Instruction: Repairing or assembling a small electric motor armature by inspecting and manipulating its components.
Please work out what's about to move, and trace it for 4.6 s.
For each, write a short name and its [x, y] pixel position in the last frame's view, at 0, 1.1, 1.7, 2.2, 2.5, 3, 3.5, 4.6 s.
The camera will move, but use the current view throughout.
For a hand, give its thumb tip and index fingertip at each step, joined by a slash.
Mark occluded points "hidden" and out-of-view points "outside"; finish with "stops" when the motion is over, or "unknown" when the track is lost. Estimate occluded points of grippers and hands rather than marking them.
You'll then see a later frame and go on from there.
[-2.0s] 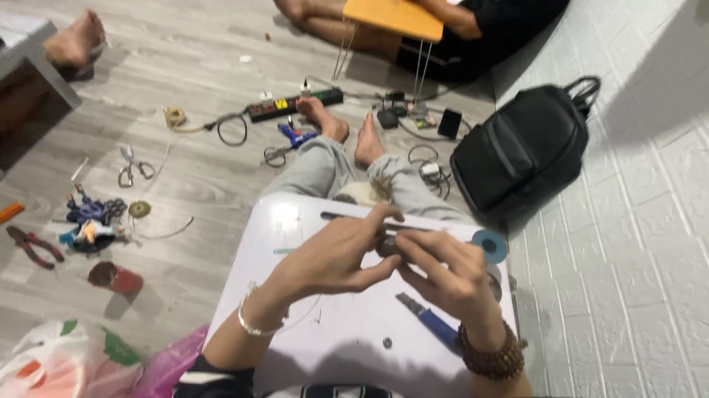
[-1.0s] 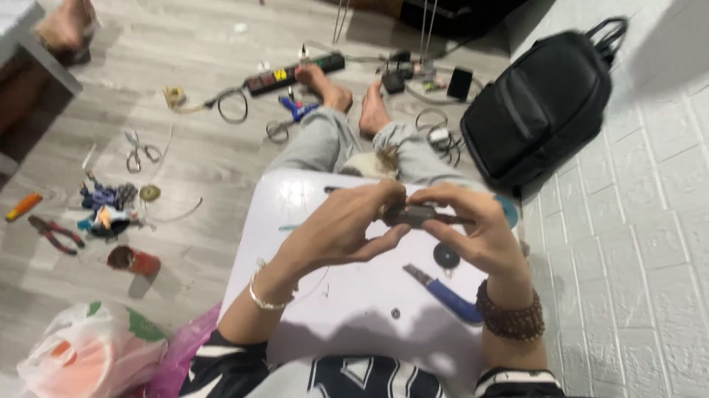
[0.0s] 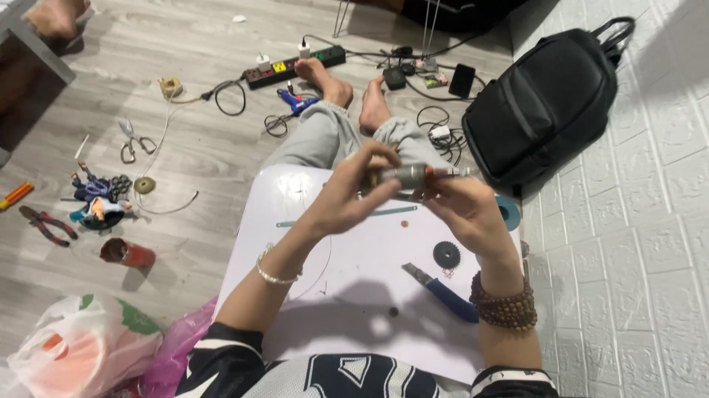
electric motor armature: [410, 176] [359, 122] [373, 130] [389, 134] [394, 143] [410, 202] [417, 236] [399, 161]
left hand: [397, 189]/[402, 163] [351, 137]/[348, 116] [372, 146]/[363, 120] [386, 152]/[377, 126] [391, 159]/[385, 134] [401, 215]/[407, 190] [406, 237]/[415, 221] [391, 171]/[394, 147]
right hand: [432, 205]/[424, 185] [414, 180]/[404, 173] [417, 183]/[409, 180] [404, 198]/[394, 197] [422, 194]/[410, 195] [435, 193]/[429, 195] [429, 193]/[422, 197] [408, 183]/[409, 175]

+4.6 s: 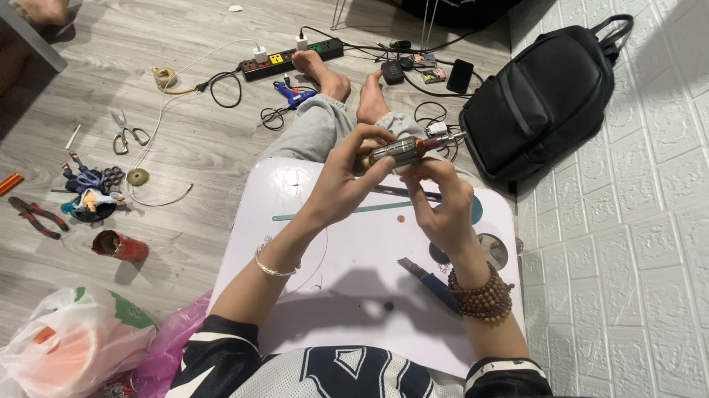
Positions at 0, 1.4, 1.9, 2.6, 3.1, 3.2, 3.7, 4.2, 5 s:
electric motor armature: [400, 153] [400, 149] [386, 133] [399, 193] [401, 199] [406, 206] [421, 210] [403, 166] [343, 138]
left hand: [393, 162]/[395, 139] [394, 158]/[393, 136] [383, 141]/[377, 123] [391, 195]/[396, 181] [394, 200]/[399, 189] [398, 206]/[402, 195] [413, 207]/[422, 196] [397, 170]/[408, 154] [336, 136]/[347, 125]
right hand: [408, 175]/[410, 166] [407, 199]/[397, 169] [412, 179]/[404, 170] [418, 182]/[414, 185] [417, 187]/[411, 184] [417, 188]/[411, 184] [408, 187]/[402, 179] [430, 168]/[424, 160] [474, 217]/[478, 215]

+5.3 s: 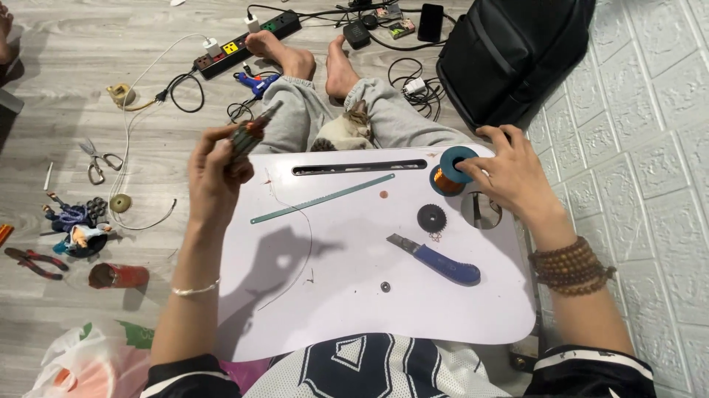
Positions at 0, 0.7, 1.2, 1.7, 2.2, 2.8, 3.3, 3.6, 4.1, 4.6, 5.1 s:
electric motor armature: [243, 140] [203, 168] [223, 143] [282, 131] [289, 139] [272, 131] [344, 196] [355, 220] [329, 174] [317, 149] [318, 144]
teal spool of copper wire: [453, 171] [460, 164] [430, 199] stops
left hand: [227, 140]/[238, 126] [183, 173]/[193, 154] [196, 149]/[215, 118] [278, 141]/[273, 107] [285, 156]/[276, 125] [272, 145]/[264, 113] [341, 205]/[339, 180] [346, 224]/[350, 205] [326, 184]/[325, 149] [318, 162]/[307, 135] [320, 159]/[305, 130]
right hand: [458, 162]/[470, 168] [457, 152]/[459, 141] [288, 154]/[270, 117] [303, 175]/[296, 145] [311, 193]/[288, 165] [327, 181]/[314, 177] [359, 184]/[354, 189] [359, 177]/[359, 184] [341, 173]/[346, 186] [338, 169]/[329, 169] [339, 185]/[326, 170]

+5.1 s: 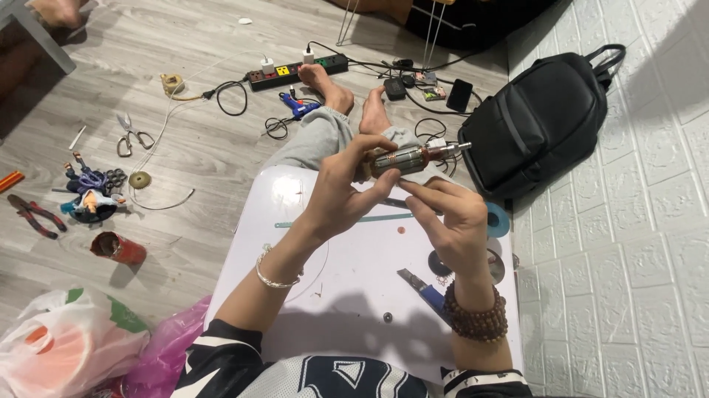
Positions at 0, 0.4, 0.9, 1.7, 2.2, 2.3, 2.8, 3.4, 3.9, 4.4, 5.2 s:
electric motor armature: [402, 161] [402, 163] [404, 168] [407, 187] [411, 208] stops
left hand: [400, 174]/[394, 148] [400, 177]/[396, 149] [403, 182]/[390, 150] [400, 205]/[390, 170] [411, 222]/[408, 188] [410, 221]/[411, 189] [411, 226]/[416, 195] [410, 215]/[416, 193] [409, 216]/[412, 191] [410, 219]/[415, 184] [410, 222]/[415, 193]
right hand: [408, 199]/[401, 184] [410, 199]/[401, 186] [410, 201]/[401, 192] [415, 216]/[436, 194] [413, 212]/[414, 197] [415, 212]/[413, 199] [407, 218]/[413, 200] [412, 217]/[414, 200] stops

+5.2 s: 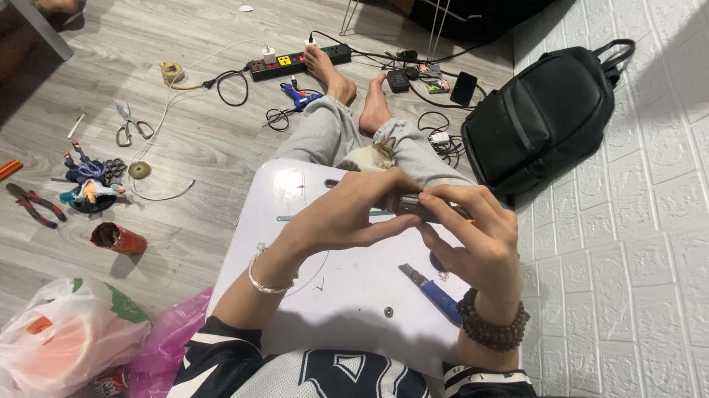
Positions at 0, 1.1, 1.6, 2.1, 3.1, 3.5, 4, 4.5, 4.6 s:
electric motor armature: [415, 205] [409, 159] [406, 159] [405, 165] [403, 170] [406, 178] [407, 169] [412, 164] [410, 164]
left hand: [415, 219]/[422, 190] [397, 159]/[409, 145] [399, 163]/[409, 144] [401, 170]/[409, 150] [396, 174]/[405, 155] [404, 180]/[411, 161] [405, 175]/[412, 153] [410, 175]/[413, 147] [409, 173]/[414, 146]
right hand: [419, 213]/[419, 198] [423, 178]/[411, 173] [423, 179]/[410, 173] [421, 182]/[412, 181] [427, 182]/[418, 184] [422, 185]/[420, 189] [425, 180]/[416, 187] [426, 186]/[424, 196] [429, 184]/[424, 194]

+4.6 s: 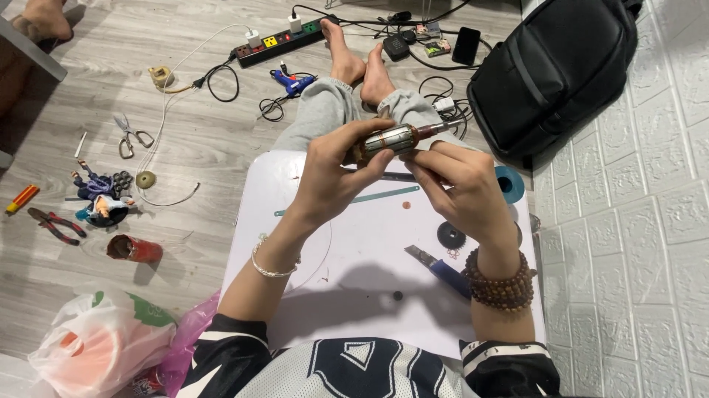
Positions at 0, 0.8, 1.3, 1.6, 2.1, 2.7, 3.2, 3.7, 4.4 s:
electric motor armature: [391, 142] [397, 147] [386, 175] [390, 191] [391, 176] [367, 123] [365, 169] [395, 192] [379, 139]
left hand: [391, 152]/[392, 120] [394, 159]/[393, 131] [387, 185]/[388, 163] [393, 201]/[395, 188] [384, 179]/[397, 152] [369, 135]/[366, 102] [384, 163]/[383, 143] [389, 197]/[397, 174] [376, 149]/[386, 119]
right hand: [413, 160]/[410, 172] [407, 173]/[401, 175] [400, 178]/[401, 183] [400, 174]/[400, 180] [407, 157]/[399, 173] [392, 163]/[380, 162] [398, 173]/[394, 170] [412, 150]/[399, 171] [406, 159]/[394, 160]

